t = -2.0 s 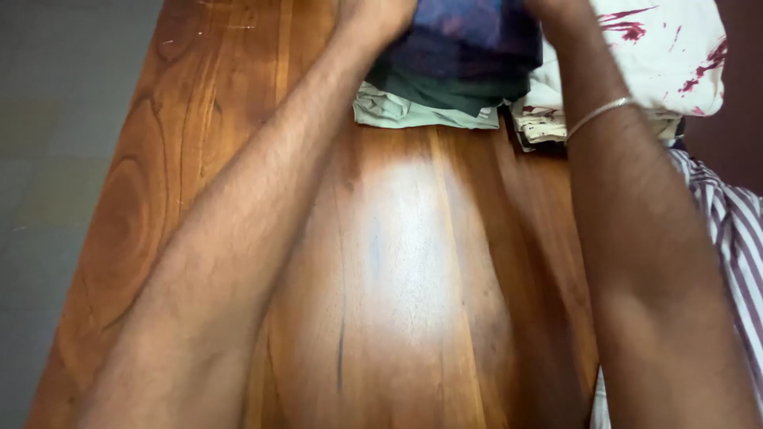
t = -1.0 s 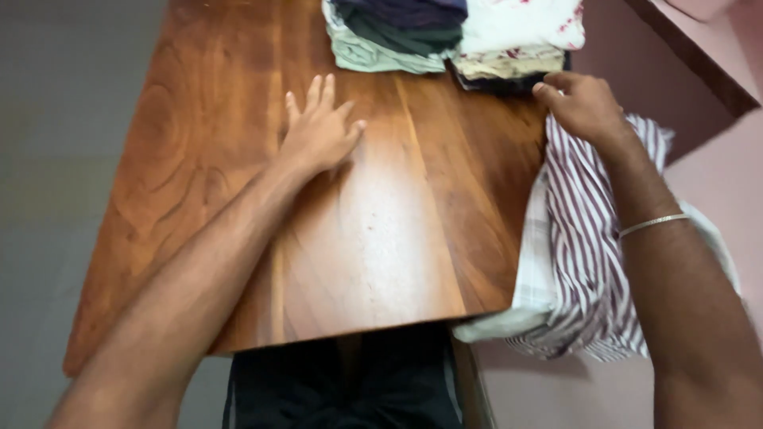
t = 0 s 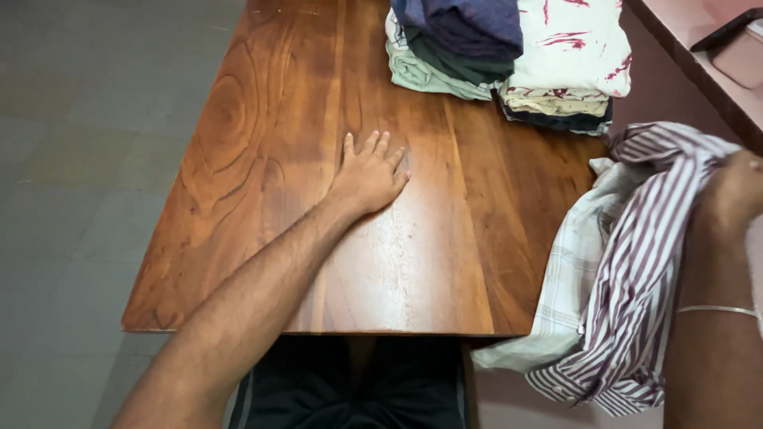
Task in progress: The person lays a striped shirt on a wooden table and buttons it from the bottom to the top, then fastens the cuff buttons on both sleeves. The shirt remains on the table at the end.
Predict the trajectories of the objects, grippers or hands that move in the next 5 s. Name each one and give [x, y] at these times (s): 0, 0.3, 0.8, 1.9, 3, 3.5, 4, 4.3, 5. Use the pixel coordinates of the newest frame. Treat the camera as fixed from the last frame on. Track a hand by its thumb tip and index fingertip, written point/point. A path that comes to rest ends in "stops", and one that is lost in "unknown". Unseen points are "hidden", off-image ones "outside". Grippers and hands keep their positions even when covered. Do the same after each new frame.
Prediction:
maroon and white striped shirt: [644, 262] [648, 258] hidden [429, 252] [367, 221] [367, 228] [371, 228] [365, 223] [330, 172]
left hand: [406, 175]/[399, 148] [408, 175]/[401, 148] [409, 175]/[401, 148] [314, 101]/[316, 102] [255, 73]/[203, 51] [282, 102]/[244, 59] [274, 105]/[278, 84] [264, 128]/[263, 95] [159, 53]/[161, 41]
right hand: [719, 156]/[712, 153] [739, 135]/[728, 128] unknown

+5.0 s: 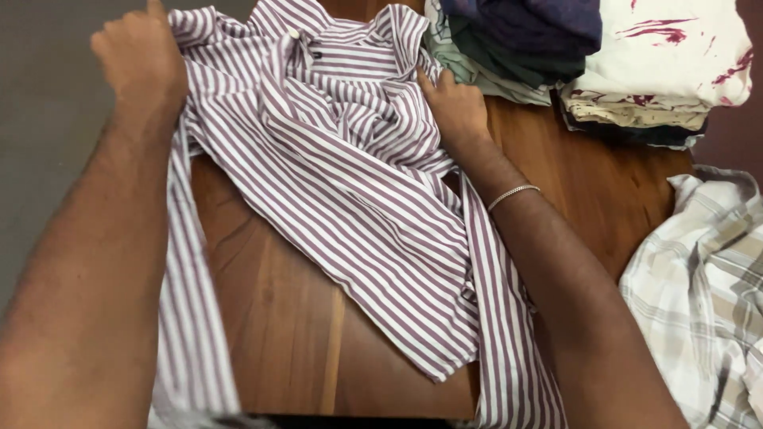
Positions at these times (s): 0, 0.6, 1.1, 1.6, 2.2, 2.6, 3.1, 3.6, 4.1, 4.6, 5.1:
maroon and white striped shirt: [352, 173] [349, 180] [350, 193] [351, 209] [347, 255] [341, 258] [337, 259] [335, 252] [335, 240] [339, 230] [329, 229]
left hand: [151, 32]/[153, 16] [244, 78]/[239, 60] [274, 222]/[238, 220] [191, 200]/[202, 188] [205, 233]/[204, 207] [391, 174]/[363, 180] [346, 126]/[353, 126] [357, 170]/[337, 142] [359, 182]/[340, 107] [362, 168]/[371, 137] [340, 174]/[354, 148]
right hand: [441, 101]/[420, 66] [441, 95]/[425, 56] [433, 159]/[436, 122] [459, 254]/[454, 209] [508, 259]/[514, 242] [525, 299]/[528, 268] [625, 327]/[637, 265] outside [683, 202]/[721, 152] [729, 165]/[739, 167] [737, 144]/[732, 146]

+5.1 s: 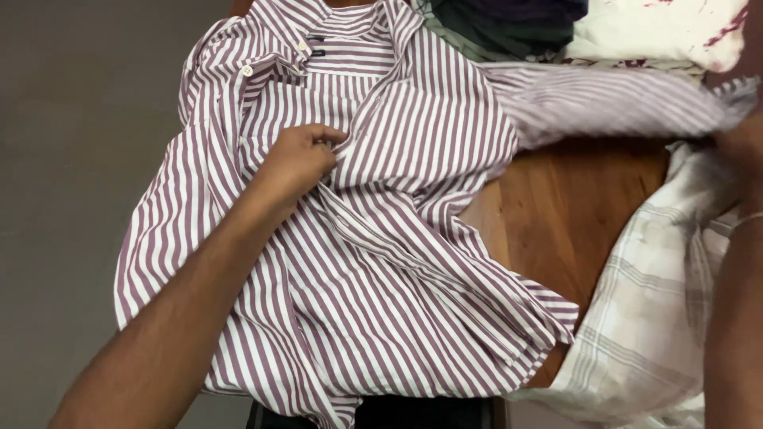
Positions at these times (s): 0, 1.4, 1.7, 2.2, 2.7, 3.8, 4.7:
maroon and white striped shirt: [328, 220] [356, 211] [356, 213] [361, 205] [349, 208] [327, 216] [351, 214]
left hand: [331, 164]/[343, 140] [381, 193]/[370, 154] [386, 192]/[383, 150] [382, 185]/[391, 140] [393, 164]/[391, 144] [307, 120]/[315, 94] [367, 156]/[337, 118]
right hand: [721, 108]/[717, 111] [363, 23]/[372, 20] [314, 62]/[324, 74] outside [345, 99]/[344, 77] [466, 379]/[462, 360] [564, 277]/[576, 249]

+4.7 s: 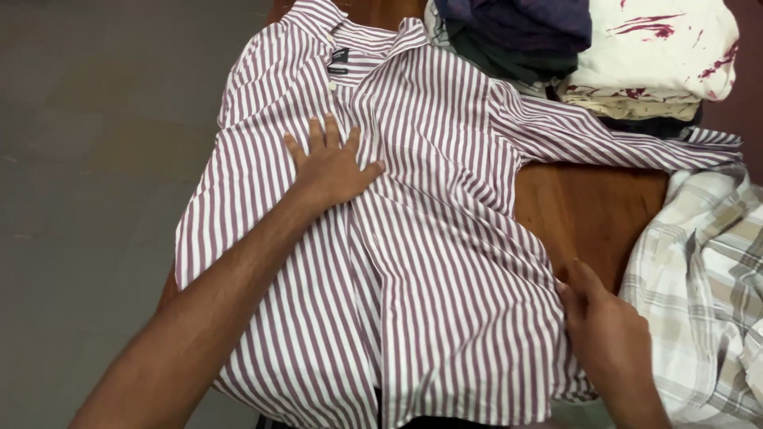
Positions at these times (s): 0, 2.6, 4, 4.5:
maroon and white striped shirt: [364, 220] [386, 192] [363, 189] [363, 210]
right hand: [563, 288]/[575, 264] [565, 304]/[568, 280] [569, 296]/[573, 278] [519, 301]/[527, 268]

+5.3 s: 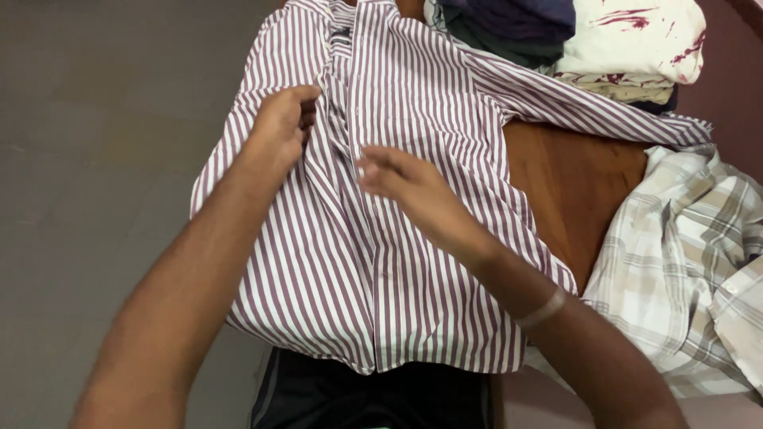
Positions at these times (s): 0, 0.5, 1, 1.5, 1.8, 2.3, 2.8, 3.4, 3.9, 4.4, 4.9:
maroon and white striped shirt: [364, 191] [373, 190] [375, 192] [370, 191] [367, 185] [368, 185] [374, 191] [370, 186] [372, 184] [363, 178] [367, 157]
left hand: [315, 90]/[317, 93] [316, 99]/[319, 99] [332, 116]/[333, 118] [331, 117]/[334, 119] [325, 113]/[328, 113] [185, 241]/[169, 259] [214, 294]/[191, 269] [182, 297]/[184, 264] [344, 125]/[343, 115] [361, 91]/[351, 67] [353, 64]/[348, 42]
right hand: [371, 174]/[368, 157] [335, 151]/[326, 153] [354, 257]/[381, 259] [390, 387]/[409, 394] [412, 411]/[399, 407] [523, 218]/[538, 203] [574, 207]/[582, 195] [553, 245]/[551, 213] [422, 229]/[430, 191] [424, 209]/[424, 170] [431, 155]/[425, 129]

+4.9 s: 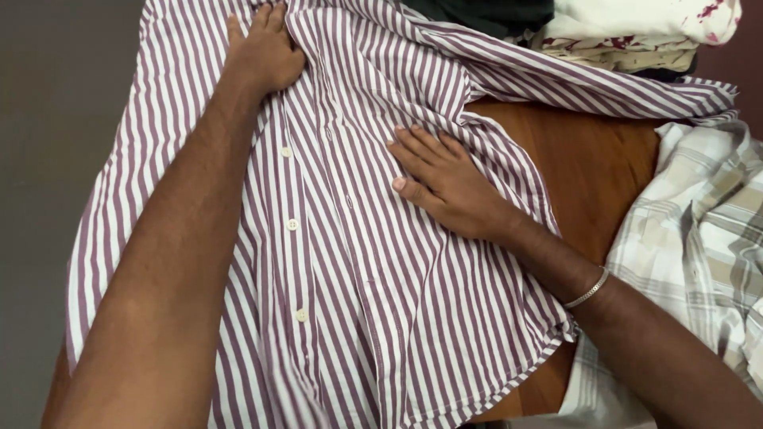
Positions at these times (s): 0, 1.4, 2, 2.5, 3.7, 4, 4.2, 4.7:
maroon and white striped shirt: [322, 179] [329, 187] [317, 208] [292, 243] [298, 227] [303, 213] [303, 213] [310, 213]
left hand: [295, 54]/[287, 22] [353, 243]/[334, 225] [331, 261]/[345, 245] outside/[294, 420] [300, 312]/[287, 312] [304, 302]/[301, 291] [317, 296]/[316, 287] [329, 290]/[336, 279]
right hand: [398, 185]/[390, 144] [526, 135]/[530, 136] [534, 184]/[543, 159] [366, 341]/[362, 289] [361, 304]/[367, 263] [355, 278]/[352, 248] [358, 278]/[353, 246] [372, 250]/[365, 221]

